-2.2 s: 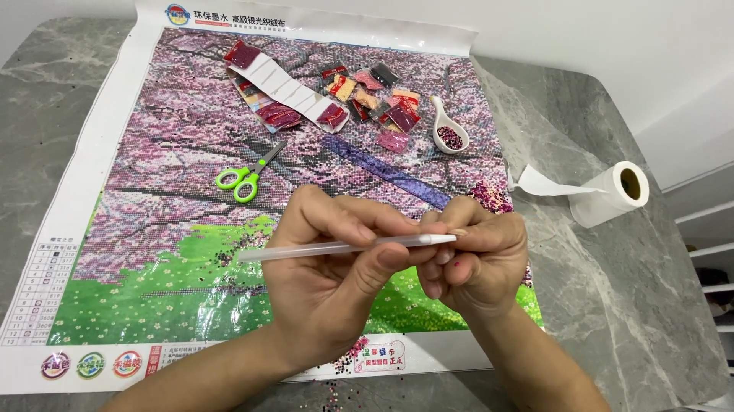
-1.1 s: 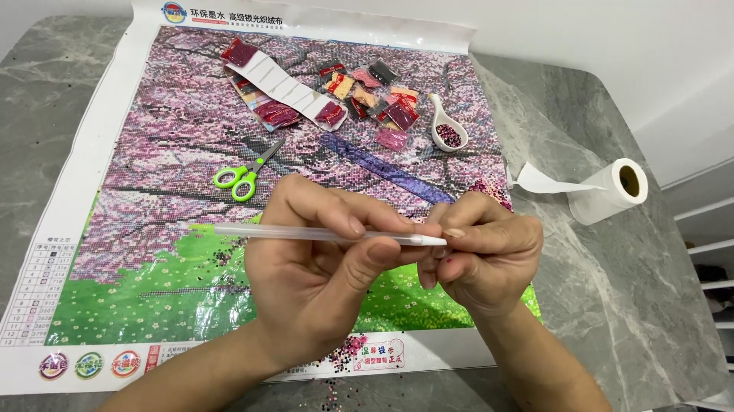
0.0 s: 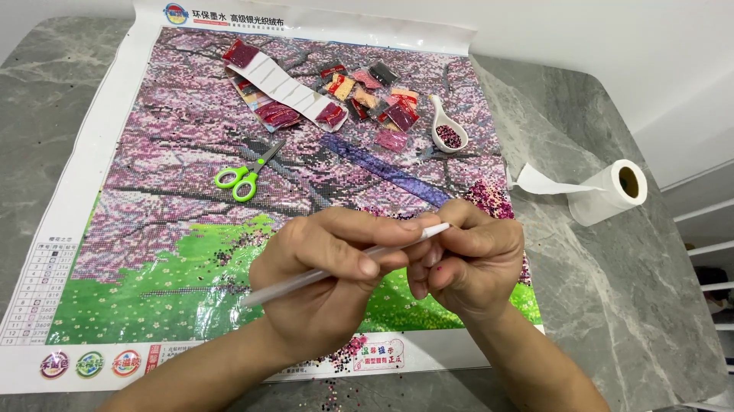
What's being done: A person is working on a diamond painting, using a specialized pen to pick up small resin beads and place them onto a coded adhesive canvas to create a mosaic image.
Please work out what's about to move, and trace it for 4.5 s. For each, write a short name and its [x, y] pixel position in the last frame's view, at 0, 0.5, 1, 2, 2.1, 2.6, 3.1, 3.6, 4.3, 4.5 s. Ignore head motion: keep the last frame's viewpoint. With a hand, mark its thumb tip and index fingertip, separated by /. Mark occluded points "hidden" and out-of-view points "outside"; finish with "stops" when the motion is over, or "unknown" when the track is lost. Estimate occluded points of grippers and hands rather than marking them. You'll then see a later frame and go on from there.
translucent white diamond painting pen: [345, 264] [359, 235] [341, 239] [340, 223] [346, 224] [350, 238] [359, 240] [358, 238] [374, 209] [374, 217]
left hand: [375, 267]/[374, 278] [389, 251]/[360, 237] [385, 250]/[349, 239] [386, 240]/[346, 224] [386, 240]/[350, 223] [403, 268]/[363, 241] [403, 274]/[372, 246] [403, 274]/[371, 241] [398, 226]/[389, 213] [398, 228]/[391, 218]
right hand: [441, 281]/[447, 234] [445, 286]/[447, 245] [444, 286]/[459, 224] [430, 289]/[443, 232] [430, 288]/[442, 230] [462, 305]/[472, 271] [459, 312]/[474, 277] [456, 306]/[470, 273] [419, 166]/[418, 160] [413, 170]/[414, 160]

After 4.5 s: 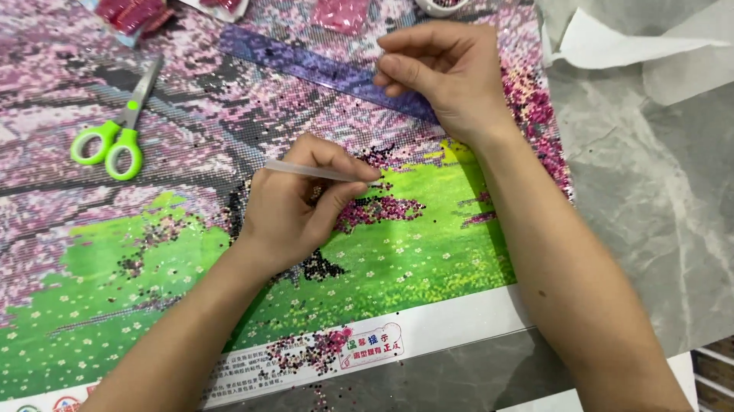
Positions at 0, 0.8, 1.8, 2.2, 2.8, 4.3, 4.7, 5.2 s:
translucent white diamond painting pen: [322, 173] [340, 177] [376, 201] [370, 201] [358, 185] [366, 197] [369, 200] [366, 192]
left hand: [365, 183]/[351, 169] [373, 186]/[372, 177] [398, 209]/[398, 199] [396, 206]/[397, 197] [393, 198]/[389, 189] [395, 206]/[395, 195] [397, 209]/[397, 196] [399, 205]/[392, 190]
right hand: [379, 66]/[378, 45] [380, 64]/[384, 62] [376, 65]/[373, 72] [375, 67]/[373, 67] [375, 67]/[373, 69] [374, 66]/[373, 84] stops

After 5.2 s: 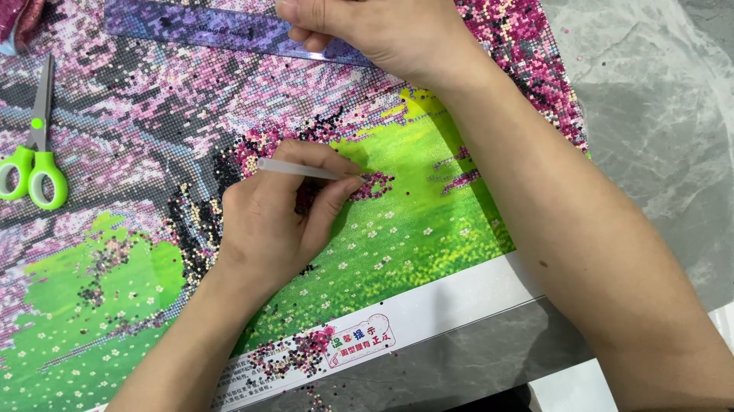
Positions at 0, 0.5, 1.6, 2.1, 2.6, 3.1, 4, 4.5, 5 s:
translucent white diamond painting pen: [310, 172] [304, 167] [298, 170] [294, 168] [327, 186] [333, 191] [344, 195] stops
left hand: [354, 179]/[342, 163] [349, 176]/[337, 162] [348, 178]/[336, 163] [344, 177]/[334, 164] [348, 190]/[351, 185] [349, 201]/[357, 200] [360, 204]/[354, 195] stops
right hand: [280, 4]/[300, 37] [283, 9]/[294, 33] [280, 10]/[304, 42] [278, 9]/[309, 44] [279, 12]/[298, 43] [279, 11]/[296, 37] [282, 17]/[273, 4] [280, 16]/[285, 24] [279, 21]/[299, 43]

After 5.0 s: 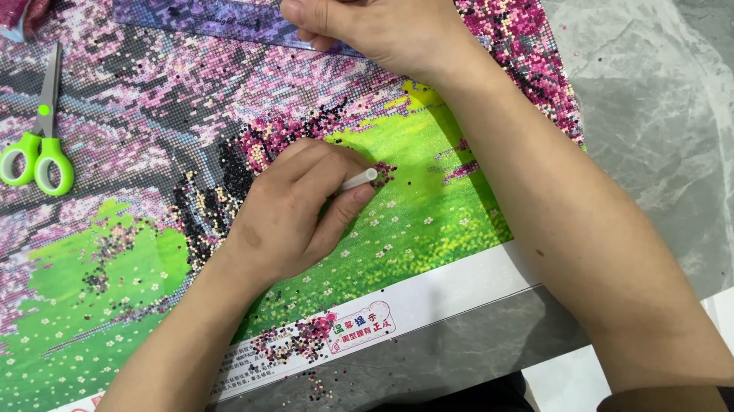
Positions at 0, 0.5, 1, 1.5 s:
right hand: [289, 11]/[307, 34] [290, 11]/[311, 41] [289, 16]/[314, 43] [287, 20]/[315, 48]

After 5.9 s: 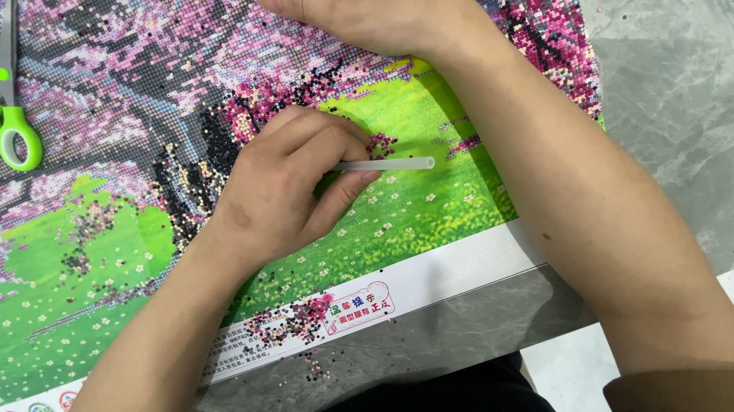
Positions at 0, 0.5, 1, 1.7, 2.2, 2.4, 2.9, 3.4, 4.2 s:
translucent white diamond painting pen: [380, 165] [378, 163] [378, 163] [377, 163] [380, 160] [383, 158] [395, 169] [404, 167] [391, 164]
left hand: [375, 168]/[362, 163] [373, 166]/[361, 160] [371, 166]/[358, 160] [369, 167]/[357, 161] [373, 163]/[361, 158] [377, 162]/[364, 157] [387, 176]/[377, 166] [387, 181]/[373, 173] [382, 182]/[373, 169]

